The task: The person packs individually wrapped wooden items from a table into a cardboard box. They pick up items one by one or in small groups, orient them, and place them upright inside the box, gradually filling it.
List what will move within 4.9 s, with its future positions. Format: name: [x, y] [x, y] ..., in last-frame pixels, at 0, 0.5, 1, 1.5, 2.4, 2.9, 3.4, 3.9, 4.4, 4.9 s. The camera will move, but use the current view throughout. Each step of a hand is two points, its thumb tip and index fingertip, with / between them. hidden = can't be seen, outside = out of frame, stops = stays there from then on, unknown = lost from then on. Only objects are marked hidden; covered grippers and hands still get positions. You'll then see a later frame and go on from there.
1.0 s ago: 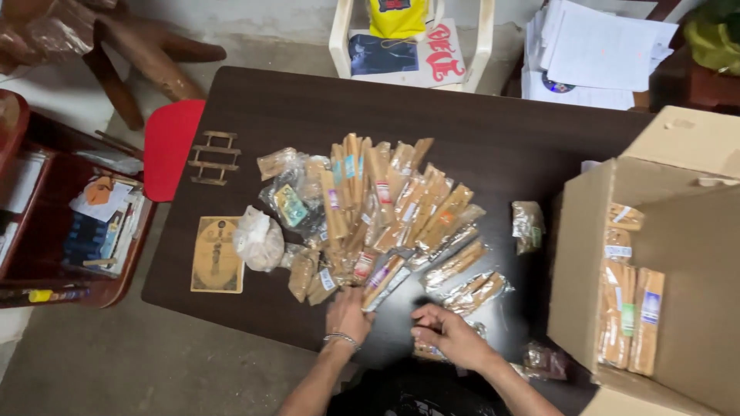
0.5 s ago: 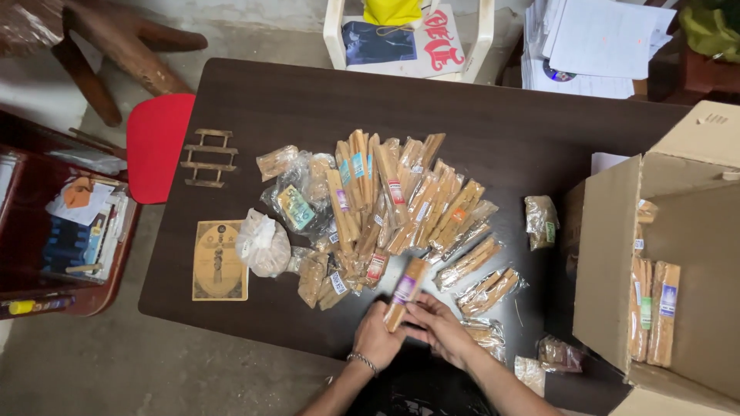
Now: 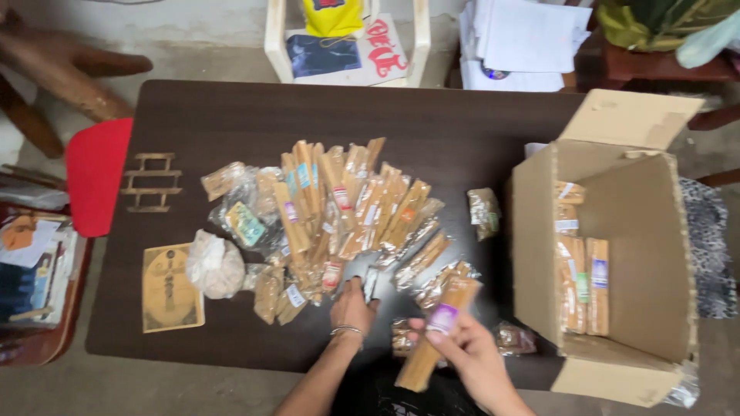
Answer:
purple-label wood stick pack: [438, 332] outside [659, 253] [666, 232] [612, 291] [599, 289] [615, 295] [598, 288] stops
dark wrapped stick pack: [370, 281] [436, 289] [626, 257] [592, 274] [545, 296] [547, 300] [559, 297] [574, 292] stops
flat tan stick pack with small white label: [371, 213] [371, 213] [371, 213] [371, 213] [371, 213] [371, 213] [371, 213] [371, 213] [371, 213] [397, 197]
long red-label stick pack: [339, 194] [339, 194] [339, 194] [339, 194] [339, 194] [339, 194] [339, 194] [339, 194] [351, 187] [359, 200]
left hand: [378, 302]/[360, 290] [426, 278]/[421, 281] [613, 237]/[613, 193] [624, 283]/[635, 283] [550, 244]/[539, 244] [559, 251]/[549, 244] [585, 235]/[579, 225] [614, 234]/[613, 196] [385, 224]/[365, 201] [404, 228]/[387, 216]
right hand: [429, 335]/[426, 326] [711, 257]/[691, 248] [624, 255]/[617, 200] [633, 235]/[629, 185] [598, 263]/[578, 244] [591, 275]/[571, 244] [586, 278]/[580, 253] [583, 273]/[568, 234] [648, 358]/[649, 306] [597, 387]/[597, 337]

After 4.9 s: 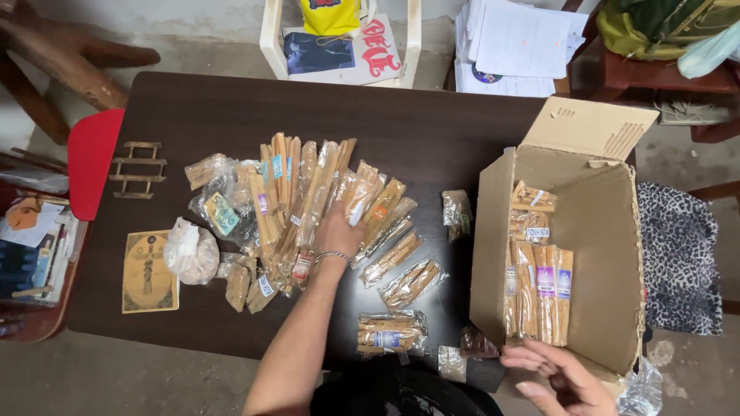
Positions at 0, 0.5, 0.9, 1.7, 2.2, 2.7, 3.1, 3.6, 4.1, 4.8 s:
flat tan stick pack with small white label: [361, 194] [386, 251] [458, 311] [518, 284] stops
brown stick pack with white label: hidden hidden hidden hidden hidden hidden [300, 227] [315, 290] [282, 339] [395, 262]
wood stick pack labeled MIRRA: [340, 171] [340, 171] [340, 171] [340, 171] [340, 171] [340, 171] [340, 171] [340, 171] [336, 187] [582, 171]
left hand: [365, 225]/[350, 212] [394, 254]/[387, 246] [447, 314]/[438, 301] [443, 317]/[439, 301] [374, 289]/[366, 275] [303, 230]/[288, 235] [333, 238]/[316, 234] [327, 294]/[320, 302] [293, 342]/[289, 332] [399, 256]/[382, 276]
right hand: [521, 388]/[527, 339] [438, 344]/[448, 287] [448, 334]/[449, 304] [547, 319]/[548, 255] [520, 260]/[522, 252] [532, 284]/[533, 243] [477, 312]/[473, 278] [350, 215]/[356, 204] [330, 186]/[339, 189] [584, 201]/[580, 174]

